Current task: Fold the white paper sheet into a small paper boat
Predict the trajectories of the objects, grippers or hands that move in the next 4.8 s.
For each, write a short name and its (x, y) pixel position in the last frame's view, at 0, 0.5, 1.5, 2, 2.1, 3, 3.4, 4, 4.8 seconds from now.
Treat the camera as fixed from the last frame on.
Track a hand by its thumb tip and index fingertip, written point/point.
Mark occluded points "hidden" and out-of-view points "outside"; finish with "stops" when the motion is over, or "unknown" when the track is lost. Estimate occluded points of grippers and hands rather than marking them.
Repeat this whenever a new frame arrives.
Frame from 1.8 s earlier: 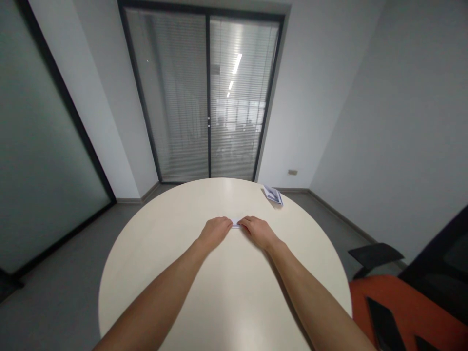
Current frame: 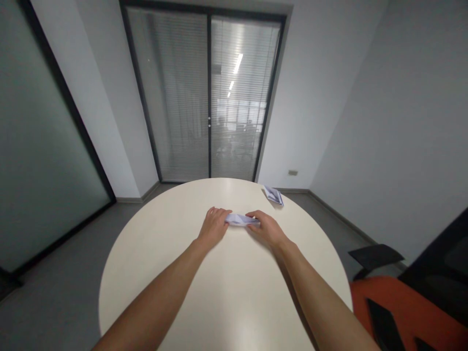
folded white paper sheet: (240, 220) (241, 223) (266, 186) (268, 189) (266, 189) (272, 193) (272, 193) (271, 190) (236, 216)
left hand: (227, 223)/(232, 214) (227, 221)/(231, 222) (226, 222)/(226, 216) (226, 222)/(226, 216) (226, 222)/(226, 216) (231, 225)/(228, 217) (231, 225)/(229, 216) (230, 224)/(228, 215) (224, 210)/(223, 205)
right hand: (250, 225)/(247, 216) (253, 224)/(249, 224) (274, 191)/(275, 192) (276, 195)/(276, 192) (274, 197)/(275, 190) (239, 228)/(241, 216) (239, 228)/(241, 216) (276, 197)/(282, 196) (257, 219)/(255, 221)

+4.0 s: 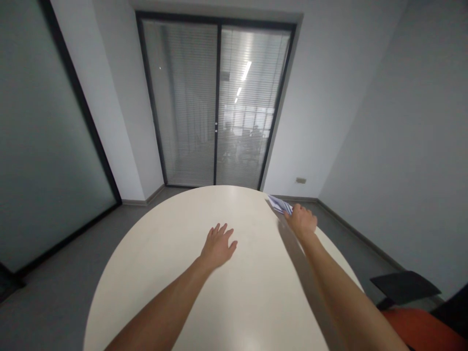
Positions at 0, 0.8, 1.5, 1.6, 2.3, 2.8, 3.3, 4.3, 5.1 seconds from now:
folded white paper sheet: (282, 205) (243, 235) (251, 249) (255, 252) (268, 263) (265, 256) (256, 250) (254, 253) (263, 263)
left hand: (235, 242)/(233, 230) (228, 226)/(228, 220) (229, 225)/(230, 228) (231, 226)/(233, 227) (253, 262)/(258, 255) (250, 248)/(252, 248) (240, 248)/(243, 250) (236, 251)/(238, 255) (242, 243)/(244, 241)
right hand: (287, 212)/(294, 211) (267, 239)/(264, 241) (275, 244)/(272, 242) (279, 242)/(276, 241) (288, 256)/(281, 258) (275, 261)/(275, 253) unknown

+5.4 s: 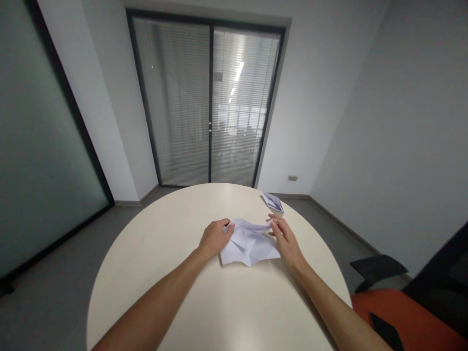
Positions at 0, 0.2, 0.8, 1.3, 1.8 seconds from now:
folded white paper sheet: (249, 243) (243, 235) (246, 222) (251, 224) (247, 228)
left hand: (233, 225)/(230, 233) (228, 221)/(227, 229) (224, 216)/(226, 218) (235, 228)/(235, 220) (231, 237)/(234, 222)
right hand: (273, 224)/(268, 222) (260, 231)/(262, 217) (273, 223)/(268, 227) stops

